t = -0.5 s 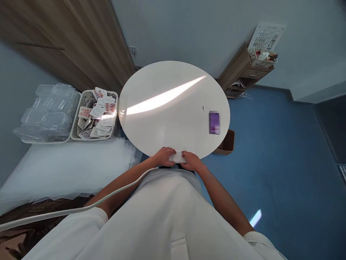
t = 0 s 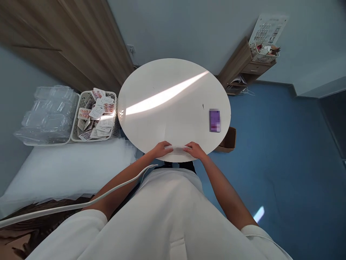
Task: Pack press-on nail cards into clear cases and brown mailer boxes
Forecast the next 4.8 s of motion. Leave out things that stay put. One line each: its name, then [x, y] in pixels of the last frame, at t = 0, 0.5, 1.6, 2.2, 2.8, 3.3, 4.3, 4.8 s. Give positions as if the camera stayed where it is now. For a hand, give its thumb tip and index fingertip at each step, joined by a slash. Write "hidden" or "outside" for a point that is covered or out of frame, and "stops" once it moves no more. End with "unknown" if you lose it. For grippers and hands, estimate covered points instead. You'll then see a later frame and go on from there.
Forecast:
white foam-wrapped nail case: [178, 150] [177, 146] [182, 147] [180, 146] [179, 143] [173, 144] [180, 146] [179, 145]
left hand: [173, 149]/[173, 148] [168, 144]/[164, 143] [176, 157]/[181, 149] [180, 156]/[184, 146] [178, 158]/[184, 149] [170, 146]/[158, 143] [180, 151]/[181, 149] [177, 148]/[179, 142]
right hand: [184, 150]/[184, 148] [189, 146]/[189, 144] [192, 149]/[194, 146] [185, 147]/[186, 146] [187, 151]/[185, 142] [180, 152]/[178, 142] [183, 145]/[180, 143] [182, 145]/[181, 140]

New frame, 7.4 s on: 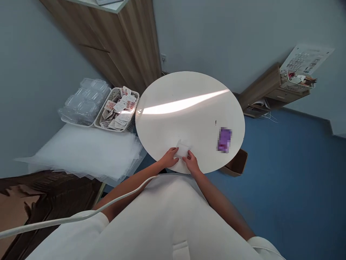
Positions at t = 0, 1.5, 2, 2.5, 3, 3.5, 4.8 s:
white foam-wrapped nail case: [183, 150] [145, 129] stops
brown cardboard mailer box: [14, 211] [14, 211] [14, 211] [14, 211] [14, 211] [2, 216] outside
left hand: [177, 159]/[178, 148] [139, 141]/[137, 130] [134, 166]/[133, 159] [65, 215]/[63, 202] outside outside outside
right hand: [183, 157]/[185, 149] [148, 141]/[155, 131] [148, 156]/[149, 150] [102, 180]/[102, 176] [17, 206]/[22, 190] [15, 205]/[23, 200] outside

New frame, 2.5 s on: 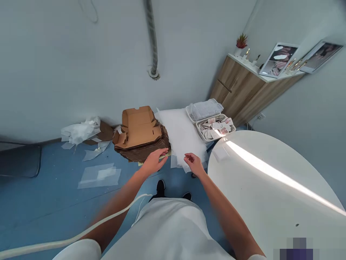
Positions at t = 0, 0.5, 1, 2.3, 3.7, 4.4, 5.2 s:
brown cardboard mailer box: [138, 129] [138, 129] [141, 128] [136, 123] [226, 181] [243, 208] [246, 204]
left hand: [166, 158]/[168, 150] [134, 145]/[133, 142] [136, 146]/[135, 144] [124, 142]/[130, 142] [208, 181]/[212, 168] [229, 186]/[230, 185] [225, 206]/[233, 203]
right hand: [185, 159]/[184, 156] [159, 133]/[163, 128] [157, 132]/[158, 132] [143, 130]/[150, 123] [244, 228]/[251, 212] [264, 249]/[256, 241] [273, 226]/[280, 230]

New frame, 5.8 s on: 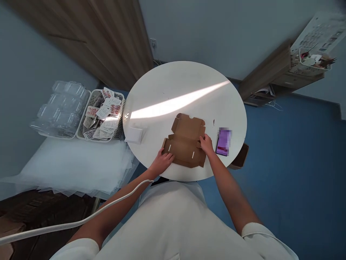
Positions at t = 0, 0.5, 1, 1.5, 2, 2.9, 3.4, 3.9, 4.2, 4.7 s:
brown cardboard mailer box: [185, 142] [185, 146] [183, 148] [178, 148] [176, 150] [175, 152] [172, 153] [174, 151] [175, 152] [176, 151]
left hand: [169, 160]/[176, 157] [172, 165]/[179, 144] [169, 169]/[177, 146] [159, 163]/[156, 148] [160, 156]/[160, 150] [160, 161]/[159, 155] [161, 174]/[163, 148] [163, 174]/[164, 147] [164, 175]/[165, 148] [166, 174]/[163, 149]
right hand: [201, 137]/[200, 139] [199, 144]/[196, 143] [187, 170]/[191, 148] [185, 169]/[189, 150] [181, 170]/[184, 151] [177, 175]/[182, 153] [177, 174]/[185, 152] [187, 165]/[189, 159] [185, 165]/[187, 164] [186, 166]/[188, 166]

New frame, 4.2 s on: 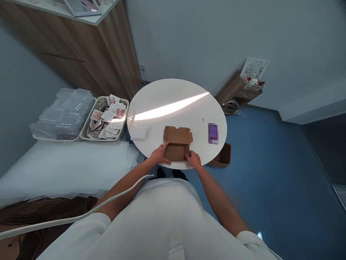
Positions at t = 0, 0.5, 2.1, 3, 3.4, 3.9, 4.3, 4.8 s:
white foam-wrapped nail case: [139, 133] [139, 133] [139, 133] [142, 134] [143, 136] [152, 144] [185, 142] [189, 142]
brown cardboard mailer box: [177, 144] [178, 144] [188, 134] stops
left hand: [171, 164]/[169, 142] [173, 163]/[167, 142] [178, 147]/[174, 143] [134, 137]/[131, 133] [138, 141]/[138, 136] [147, 147]/[146, 144] [179, 145]/[177, 141] [183, 147]/[184, 141]
right hand: [186, 155]/[188, 155] [188, 156]/[189, 156] [201, 148]/[198, 145] [147, 141]/[151, 136] [147, 141]/[149, 137] [158, 147]/[160, 145] [189, 147]/[189, 143] [193, 150]/[190, 143]

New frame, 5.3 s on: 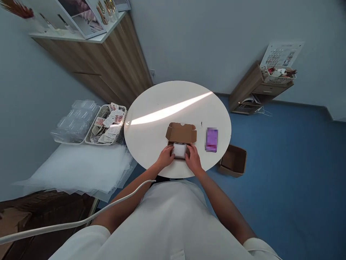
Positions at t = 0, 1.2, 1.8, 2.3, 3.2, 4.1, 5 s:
brown cardboard mailer box: [181, 140] [180, 145] [180, 146] [180, 150] [171, 155] [170, 148] [169, 148]
left hand: [173, 155]/[174, 147] [159, 134]/[170, 139] [163, 138]/[170, 145] [170, 152]/[166, 149] [160, 165]/[160, 150] [158, 140]/[158, 147] [157, 142]/[159, 141]
right hand: [187, 155]/[186, 146] [201, 138]/[192, 139] [199, 140]/[191, 143] [194, 151]/[194, 149] [175, 167]/[184, 156] [181, 141]/[184, 151] [181, 144]/[180, 145]

